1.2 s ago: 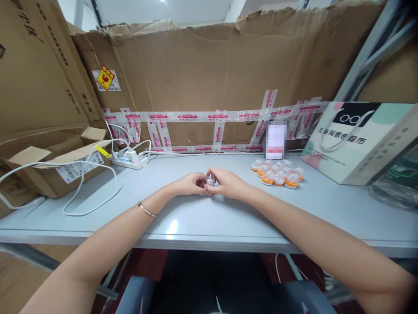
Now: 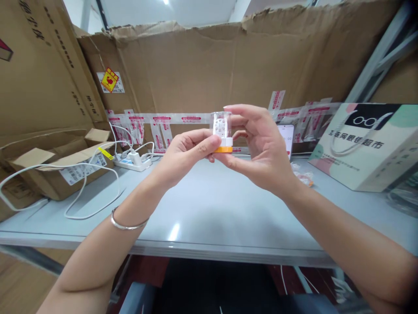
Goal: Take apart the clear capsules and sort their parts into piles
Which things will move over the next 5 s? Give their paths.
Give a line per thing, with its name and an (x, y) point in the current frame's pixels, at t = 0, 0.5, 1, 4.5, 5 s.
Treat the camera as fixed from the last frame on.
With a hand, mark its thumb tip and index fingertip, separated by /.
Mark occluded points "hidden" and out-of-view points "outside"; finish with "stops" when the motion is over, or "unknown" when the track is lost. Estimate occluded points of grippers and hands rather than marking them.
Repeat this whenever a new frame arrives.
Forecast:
clear capsule cover: (222, 125) (214, 152) (210, 170) (229, 173) (229, 173)
orange capsule base: (223, 149) (216, 166) hidden (210, 187) (210, 187)
white round disc: (225, 142) (216, 162) (210, 178) (210, 184) (210, 184)
white lens basket: (220, 127) (214, 153) hidden (209, 179) (209, 179)
left hand: (216, 137)/(225, 142) (218, 161)/(220, 157) (214, 183)/(215, 175) unknown
right hand: (219, 154)/(227, 105) (215, 169)/(216, 145) (210, 185)/(212, 166) unknown

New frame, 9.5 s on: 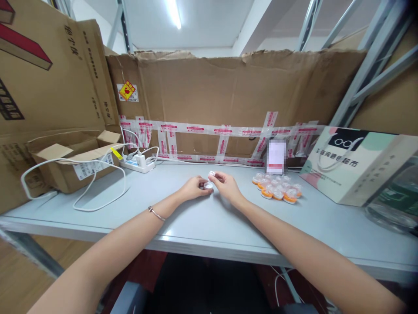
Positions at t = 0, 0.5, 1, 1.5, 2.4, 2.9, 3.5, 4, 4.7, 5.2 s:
white lens basket: (212, 174) (215, 173) (212, 171) (207, 171) (214, 180) (216, 183) (215, 178) (227, 175) (224, 179) (224, 179)
white basket stem: (212, 174) (215, 172) (211, 171) (206, 171) (213, 180) (215, 183) (215, 178) (206, 172) (209, 176) (209, 176)
cluster of clear and orange capsules: (277, 188) (277, 188) (277, 188) (277, 188) (277, 188) (277, 188) (277, 188) (277, 188) (280, 187) (295, 189)
left hand: (213, 192)/(210, 187) (214, 178)/(217, 172) (212, 175)/(214, 168) (209, 174)/(210, 171) (212, 182)/(217, 180) (213, 185)/(217, 184) (215, 181)/(217, 178) (207, 175)/(209, 173) (209, 178)/(212, 176) (209, 179)/(211, 176)
right hand: (210, 177)/(208, 177) (213, 177)/(212, 176) (219, 169)/(216, 170) (220, 175)/(224, 173) (214, 178)/(210, 180) (215, 182)/(212, 185) (216, 178)/(213, 181) (227, 174)/(226, 176) (236, 172)/(236, 168) (254, 169)/(255, 167)

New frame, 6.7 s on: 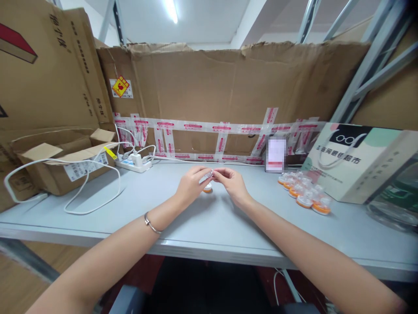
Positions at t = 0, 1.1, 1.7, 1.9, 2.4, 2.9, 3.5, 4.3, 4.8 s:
white lens basket: (212, 174) (216, 178) (217, 177) (217, 178) (216, 179) (229, 175) (227, 180) stops
white basket stem: (211, 174) hidden (215, 177) (216, 178) (214, 177) (208, 170) (212, 173) (239, 164) (251, 179)
right hand: (212, 173)/(212, 173) (218, 177)/(213, 176) (217, 173)/(215, 176) (216, 176)/(215, 176) (214, 178)/(217, 179) (228, 173)/(228, 175) (223, 169)/(220, 172) (239, 161)/(238, 160) (250, 177)/(253, 178)

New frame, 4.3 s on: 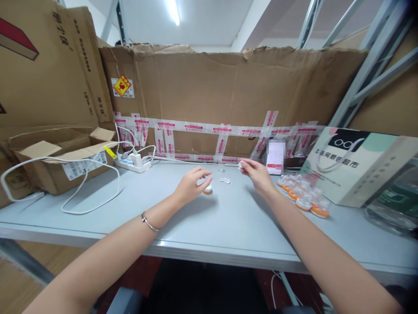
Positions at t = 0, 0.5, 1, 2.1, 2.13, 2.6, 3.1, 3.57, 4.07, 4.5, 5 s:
white round disc: (208, 188) (208, 188) (207, 186) (214, 181) (215, 181) (202, 176) (208, 180) stops
white basket stem: (240, 166) (251, 181) hidden (254, 181) stops
small white gear: hidden hidden hidden hidden hidden (209, 196) (209, 196) (210, 195) (211, 193) (202, 183) (189, 182)
left hand: (211, 179)/(213, 175) (209, 179)/(211, 178) (211, 195)/(207, 184) (213, 186)/(214, 179) (213, 185)/(214, 181) (203, 177)/(202, 178) (209, 183)/(209, 182) (210, 196)/(210, 195) (211, 199)/(208, 197) (199, 188)/(200, 188) unknown
right hand: (240, 162)/(238, 161) (250, 178)/(253, 180) (231, 173)/(229, 173) (213, 185)/(213, 181) (213, 186)/(213, 181) (229, 169)/(228, 168) (216, 190)/(214, 185) (211, 200)/(208, 194) (208, 203)/(213, 195) stops

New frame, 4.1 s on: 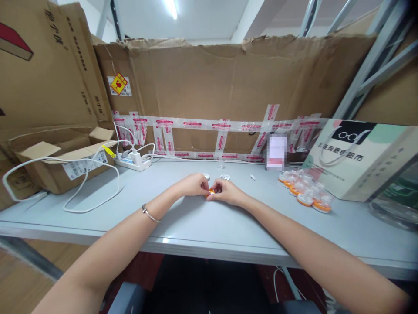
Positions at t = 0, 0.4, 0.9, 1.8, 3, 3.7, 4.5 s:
small white gear: (210, 190) (200, 180) (187, 179) (163, 177) stops
small white gear: hidden hidden hidden (209, 191) (210, 182) (179, 159) (162, 175)
left hand: (210, 196)/(207, 194) (198, 185)/(199, 185) unknown
right hand: (207, 200)/(213, 192) (208, 200)/(212, 193) (208, 200)/(212, 193) (213, 195)/(212, 195) (213, 181)/(212, 183) (218, 170)/(218, 175) (218, 181)/(218, 184)

